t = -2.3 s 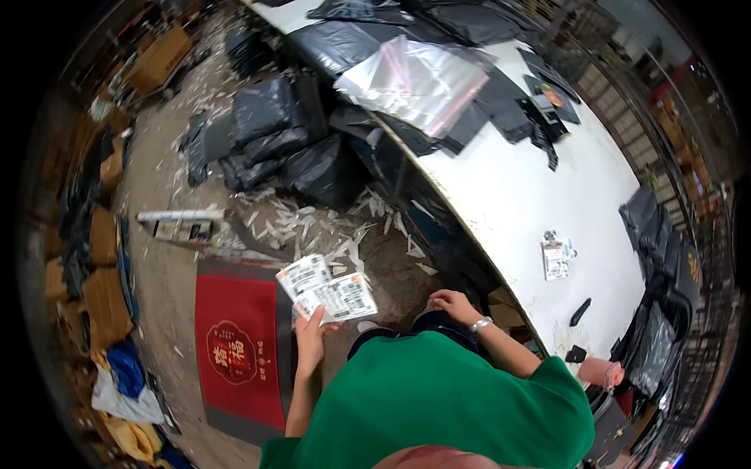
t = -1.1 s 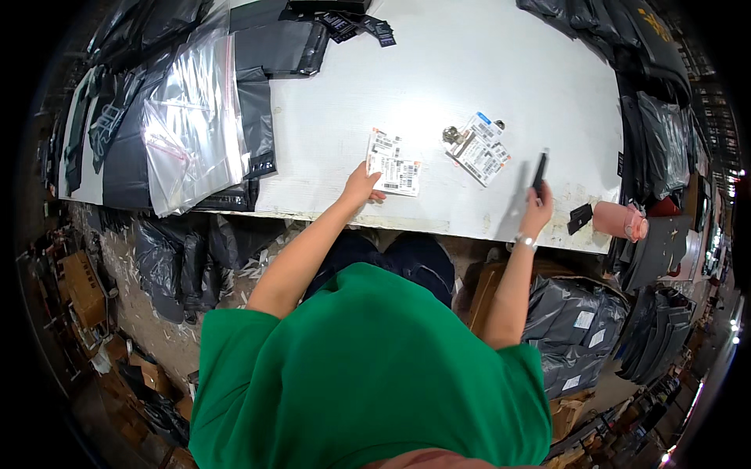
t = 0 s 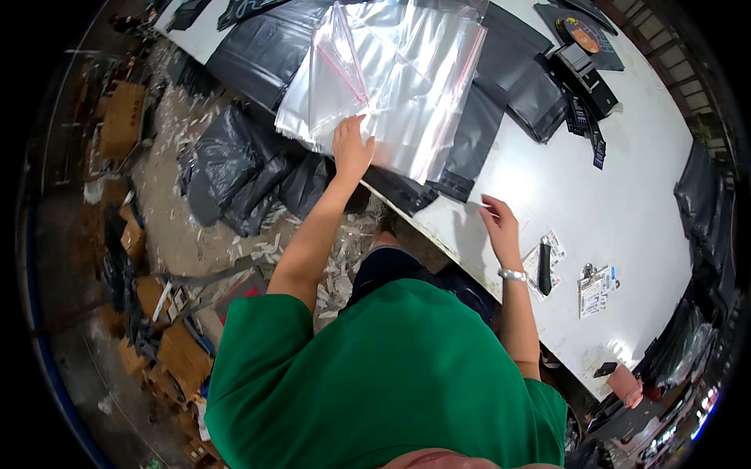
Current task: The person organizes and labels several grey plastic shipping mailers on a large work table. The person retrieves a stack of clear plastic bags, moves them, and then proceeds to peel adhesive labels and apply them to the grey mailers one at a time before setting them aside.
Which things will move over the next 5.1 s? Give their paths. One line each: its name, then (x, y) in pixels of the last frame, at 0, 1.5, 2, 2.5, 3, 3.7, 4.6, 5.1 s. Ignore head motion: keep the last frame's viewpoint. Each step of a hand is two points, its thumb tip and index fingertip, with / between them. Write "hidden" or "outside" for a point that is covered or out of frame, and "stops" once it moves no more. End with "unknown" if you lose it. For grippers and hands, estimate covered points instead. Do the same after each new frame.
stack of clear plastic bags: (381, 84) (378, 83) (387, 89) (374, 82) (376, 86) (365, 83) (395, 96) (392, 88)
left hand: (369, 138)/(362, 116) (332, 125)/(332, 99) (297, 123)/(292, 128) (300, 125)/(302, 120) (301, 127)/(302, 121) (293, 139)/(278, 116) (480, 191)/(486, 178) (339, 132)/(344, 118)
right hand: (484, 211)/(484, 198) (421, 179)/(421, 160) (436, 138)/(449, 150) (341, 110)/(373, 89) (422, 131)/(447, 124) (386, 138)/(392, 115) (503, 189)/(491, 176) (476, 126)/(491, 117)

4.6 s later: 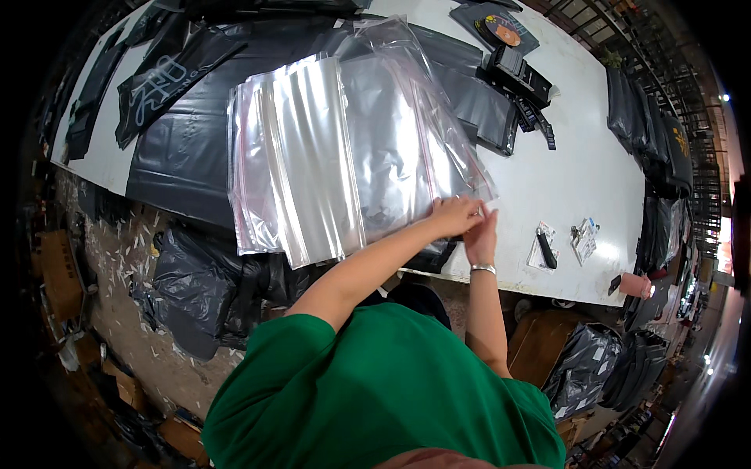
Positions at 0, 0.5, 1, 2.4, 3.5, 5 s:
stack of clear plastic bags: (350, 158) (351, 150) (337, 154) (288, 161) (293, 167) (316, 159)
left hand: (478, 220)/(473, 204) (328, 227)/(326, 211) (278, 238)/(252, 229) (268, 239)/(264, 229) (289, 246)/(286, 239) (295, 244)/(287, 240)
right hand: (496, 210)/(476, 200) (450, 164)/(459, 150) (474, 132)/(476, 133) (296, 226)/(291, 200) (365, 231)/(345, 220) (357, 200)/(375, 183)

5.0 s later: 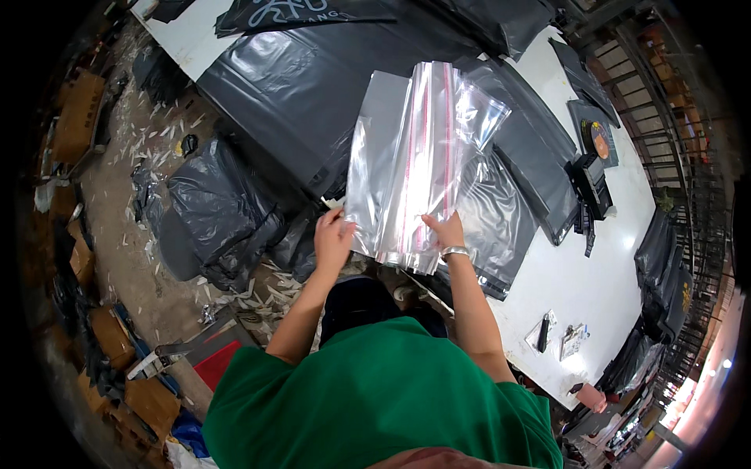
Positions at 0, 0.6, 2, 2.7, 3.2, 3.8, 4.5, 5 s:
stack of white shipping labels: (539, 332) (539, 332) (539, 332) (539, 332) (539, 332) (539, 332) (539, 332) (535, 313)
black utility knife: (543, 333) (543, 333) (543, 333) (543, 333) (543, 333) (543, 333) (553, 333) (550, 355)
stack of clear plastic bags: (413, 164) (428, 234) (378, 251) (403, 202) (376, 226) hidden hidden hidden
left hand: (353, 226)/(346, 219) (384, 296)/(383, 290) (372, 275)/(365, 251) (379, 285)/(377, 269) (344, 354)/(345, 343) (341, 324)/(349, 313) (515, 335)/(523, 328) (516, 323)/(530, 310)
right hand: (424, 217)/(442, 211) (434, 286)/(435, 274) (391, 268)/(399, 259) (400, 199)/(403, 203) (382, 305)/(389, 289) (471, 373)/(472, 369) (539, 342)/(544, 338) (538, 362)/(539, 357)

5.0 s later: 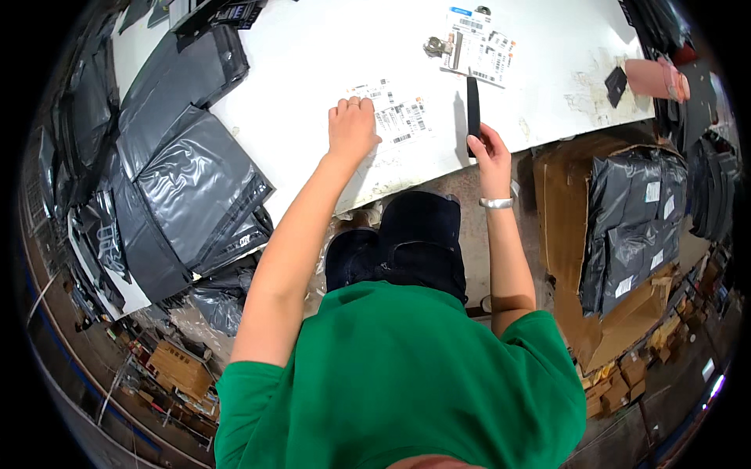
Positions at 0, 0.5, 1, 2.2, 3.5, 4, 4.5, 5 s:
stack of white shipping labels: (371, 108) (393, 165) (314, 179) (185, 248) (169, 207) (147, 235) (158, 234) (159, 235)
black utility knife: (473, 113) (395, 93) (388, 117) (364, 132) stops
filled grey plastic mailer: (92, 104) (92, 104) (92, 104) (92, 104) (135, 131) (196, 126) stops
left hand: (376, 141)/(371, 110) (381, 146)/(384, 140) (328, 192)/(320, 180) (204, 254)/(218, 244) (178, 213)/(181, 210) (157, 236)/(164, 229) (167, 241)/(171, 242) (168, 241)/(171, 241)
right hand: (470, 139)/(476, 127) (411, 116)/(412, 96) (403, 124)/(395, 100) (204, 241)/(212, 235) (104, 147)/(113, 122) (139, 149)/(148, 146) (72, 146)/(79, 135) (65, 128)/(69, 120)

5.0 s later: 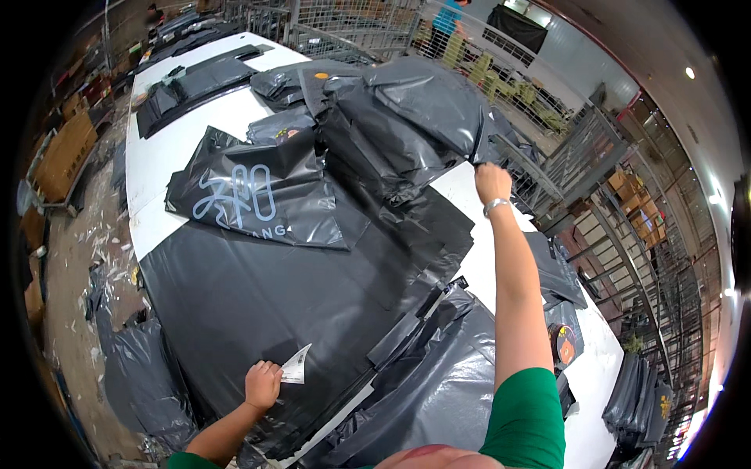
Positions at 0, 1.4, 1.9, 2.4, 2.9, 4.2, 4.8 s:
stack of white shipping labels: (295, 366) (381, 410) (490, 349) (340, 369) (350, 366) outside outside
grey mailer with black handwriting: (428, 103) (452, 412) (489, 356) (482, 236) stops
large filled grey plastic mailer: (375, 138) (375, 138) (375, 138) (375, 138) (403, 126) (458, 449) outside
left hand: (282, 373)/(279, 373) (373, 432)/(377, 424) (471, 358)/(470, 342) (323, 371)/(322, 372) (333, 372)/(329, 374) outside outside
right hand: (480, 169)/(483, 175) outside (526, 412)/(536, 395) (448, 228)/(442, 222) (426, 164)/(423, 180) outside outside

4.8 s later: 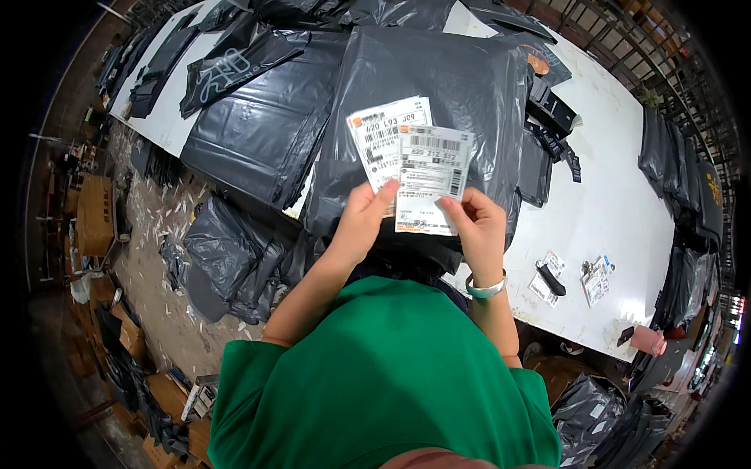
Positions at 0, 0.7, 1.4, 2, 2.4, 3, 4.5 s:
stack of white shipping labels: (383, 141) (381, 201) (376, 137) (380, 151) (377, 149) (370, 144) (396, 200)
large filled grey plastic mailer: (428, 129) (428, 129) (423, 133) (426, 149) (423, 152) (431, 151) (422, 137)
single white shipping label: (432, 181) (436, 168) (402, 97) (406, 117) (403, 117) (396, 111) (440, 166)
left hand: (391, 181)/(408, 178) (385, 214)/(388, 210) (384, 141)/(388, 138) (390, 159)/(390, 155) (388, 159)/(390, 156) (376, 148)/(378, 144) (404, 222)/(406, 219)
right hand: (444, 200)/(450, 209) (447, 192)/(446, 199) (434, 203)/(435, 195) (433, 219)/(439, 219) (438, 238)/(431, 215) (439, 227)/(430, 215) (427, 228)/(429, 211)

